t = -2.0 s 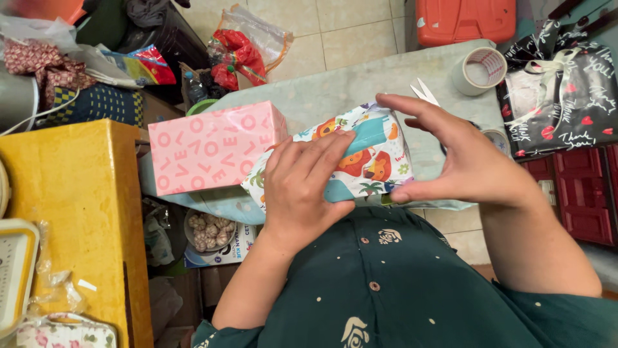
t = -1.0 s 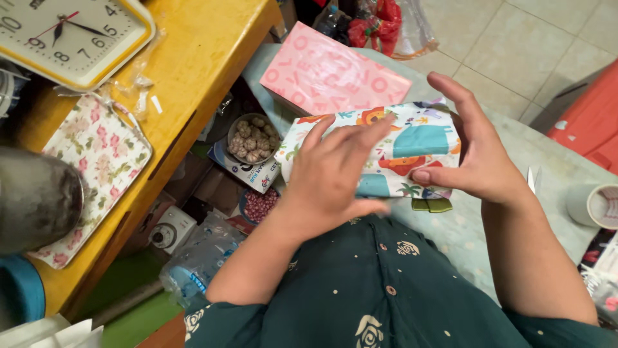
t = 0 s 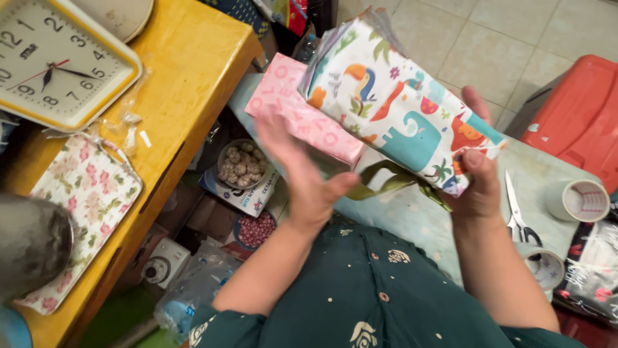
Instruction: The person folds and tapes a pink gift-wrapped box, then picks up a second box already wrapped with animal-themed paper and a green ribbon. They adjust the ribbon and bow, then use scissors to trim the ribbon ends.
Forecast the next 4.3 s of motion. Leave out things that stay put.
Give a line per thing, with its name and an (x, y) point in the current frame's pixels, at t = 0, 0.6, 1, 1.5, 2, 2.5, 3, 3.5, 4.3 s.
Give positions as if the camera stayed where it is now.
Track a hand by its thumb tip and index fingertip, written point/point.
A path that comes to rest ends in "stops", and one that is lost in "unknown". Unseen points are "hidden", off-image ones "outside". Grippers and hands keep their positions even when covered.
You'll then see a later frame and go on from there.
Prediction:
animal-print gift box with green bow: (398, 111) (406, 119) (414, 128) (415, 131) (415, 133) (417, 136) (417, 134) (418, 139) (367, 126)
left hand: (353, 169)/(250, 114) (409, 166)/(360, 89) (415, 181)/(377, 92) (414, 182)/(387, 98) (422, 194)/(375, 90) (421, 195)/(371, 90) (419, 192)/(364, 85) (419, 195)/(372, 93) (382, 192)/(315, 96)
right hand: (467, 156)/(464, 90) (456, 166)/(503, 128) (446, 170)/(471, 153) (446, 169)/(459, 147) (433, 169)/(450, 139) (431, 183)/(442, 158) (444, 180)/(438, 159) (420, 176)/(427, 161) (386, 182)/(391, 161)

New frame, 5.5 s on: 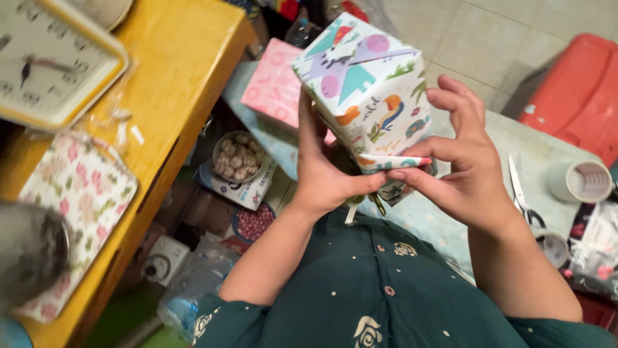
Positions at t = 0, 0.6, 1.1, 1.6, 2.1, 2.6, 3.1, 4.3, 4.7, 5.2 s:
animal-print gift box with green bow: (369, 108) (469, 130) (495, 138) (479, 149) (485, 141) (510, 164) (545, 184) (556, 154) (543, 145) (542, 145)
left hand: (388, 178)/(311, 84) (457, 183)/(441, 95) (474, 182)/(465, 100) (475, 163)/(469, 101) (488, 164)/(467, 92) (500, 187)/(492, 122) (508, 222)/(515, 99) (466, 194)/(519, 114) (458, 185)/(526, 121) (453, 179)/(524, 122)
right hand: (398, 173)/(410, 155) (450, 189)/(511, 134) (490, 188)/(533, 158) (490, 181)/(520, 153) (468, 207)/(553, 134) (505, 214)/(568, 143) (565, 207)/(585, 141) outside (534, 182)/(596, 152) (520, 192)/(556, 167)

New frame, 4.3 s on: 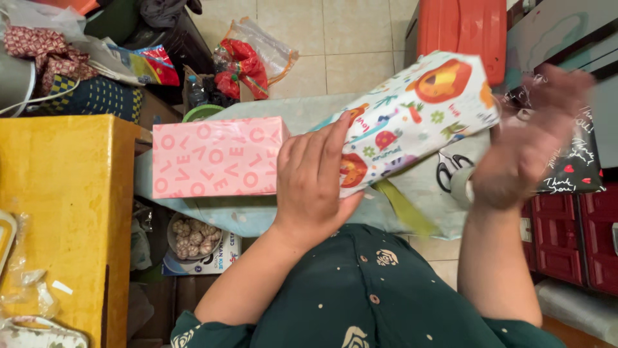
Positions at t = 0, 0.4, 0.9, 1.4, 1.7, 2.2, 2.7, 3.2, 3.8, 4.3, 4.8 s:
animal-print gift box with green bow: (401, 126) (389, 121) (390, 120) (388, 124) (389, 124) (386, 126) (389, 128) (392, 128) stops
left hand: (362, 188)/(348, 112) (355, 181)/(359, 113) (349, 177)/(360, 113) (350, 174)/(368, 118) (350, 174)/(370, 119) (362, 164)/(376, 128) (353, 180)/(377, 130) (355, 184)/(379, 138) (357, 184)/(376, 133) (357, 182)/(391, 151) (364, 185)/(380, 145)
right hand: (483, 148)/(541, 85) (402, 153)/(421, 115) (400, 165)/(406, 137) (404, 163)/(408, 136) (395, 166)/(407, 144) (390, 157)/(400, 141) (397, 168)/(423, 139) (401, 167)/(411, 156) (384, 165)/(390, 165) (399, 154)/(431, 142) (396, 145)/(508, 107)

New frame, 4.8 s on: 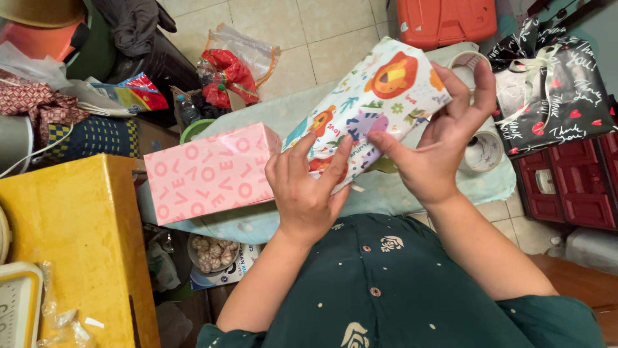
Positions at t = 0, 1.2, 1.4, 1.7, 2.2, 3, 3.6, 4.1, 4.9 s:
animal-print gift box with green bow: (365, 116) (355, 120) (362, 125) (372, 108) (346, 122) (359, 124) (359, 132) (355, 131) (365, 133)
left hand: (349, 180)/(352, 139) (336, 174)/(349, 143) (330, 165)/(359, 145) (348, 171)/(288, 126) (334, 146)/(316, 124) (363, 159)/(355, 124) stops
right hand: (371, 135)/(477, 76) (349, 182)/(359, 94) (407, 165)/(403, 92) (406, 151)/(412, 104) (390, 169)/(415, 125) (347, 170)/(355, 129) (355, 160)/(367, 118) (342, 136)/(356, 98) (375, 188)/(404, 145)

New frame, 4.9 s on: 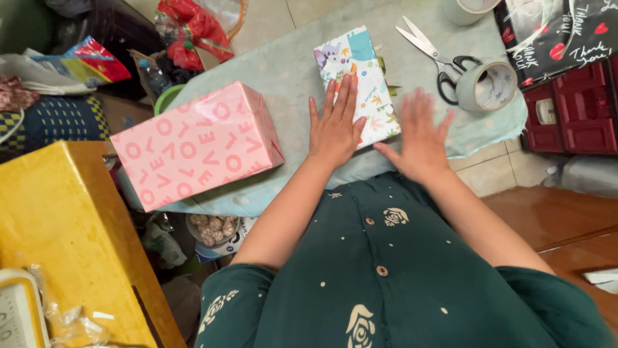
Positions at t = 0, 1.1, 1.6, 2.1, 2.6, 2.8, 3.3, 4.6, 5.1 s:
animal-print gift box with green bow: (357, 89) (398, 111) (397, 113) (390, 112) (391, 110) (387, 107) (389, 102) (368, 114) (348, 78)
left hand: (360, 119)/(345, 82) (393, 162)/(370, 60) (390, 164)/(377, 79) (378, 166)/(383, 93) (386, 166)/(378, 101) (391, 165)/(375, 102) (394, 166)/(358, 102) (387, 164)/(303, 65) (368, 183)/(269, 148)
right hand: (374, 150)/(402, 98) (401, 175)/(459, 27) (409, 116)/(414, 74) (401, 101)/(397, 94) (422, 113)/(417, 98) (411, 115)/(415, 106) (443, 104)/(440, 92) (369, 183)/(369, 178) (440, 119)/(394, 77)

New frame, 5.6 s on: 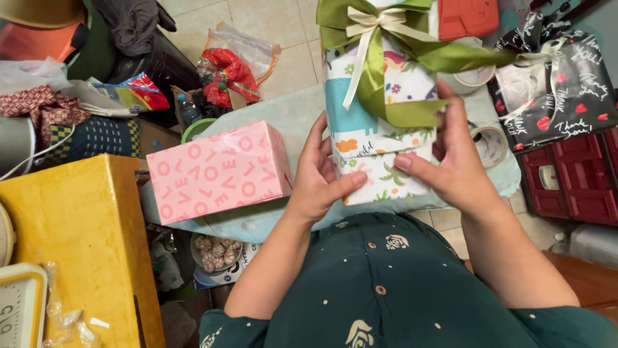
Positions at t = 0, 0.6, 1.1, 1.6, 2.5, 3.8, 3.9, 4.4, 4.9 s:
animal-print gift box with green bow: (381, 97) (356, 89) (373, 110) (390, 131) (415, 155) (373, 151) (376, 147) (386, 151) (362, 150)
left hand: (356, 177)/(328, 109) (360, 177)/(315, 112) (358, 199)/(325, 121) (357, 217)/(337, 132) (339, 216)/(325, 116) (362, 182)/(354, 180) (364, 181)/(357, 180) (379, 198)/(370, 173) (364, 193)/(360, 149)
right hand: (396, 157)/(439, 83) (392, 190)/(418, 155) (430, 126)/(446, 97) (461, 72)/(472, 49) (446, 214)/(456, 84) (455, 225)/(444, 159) (455, 225)/(440, 180) (451, 208)/(434, 175) (401, 181)/(396, 158)

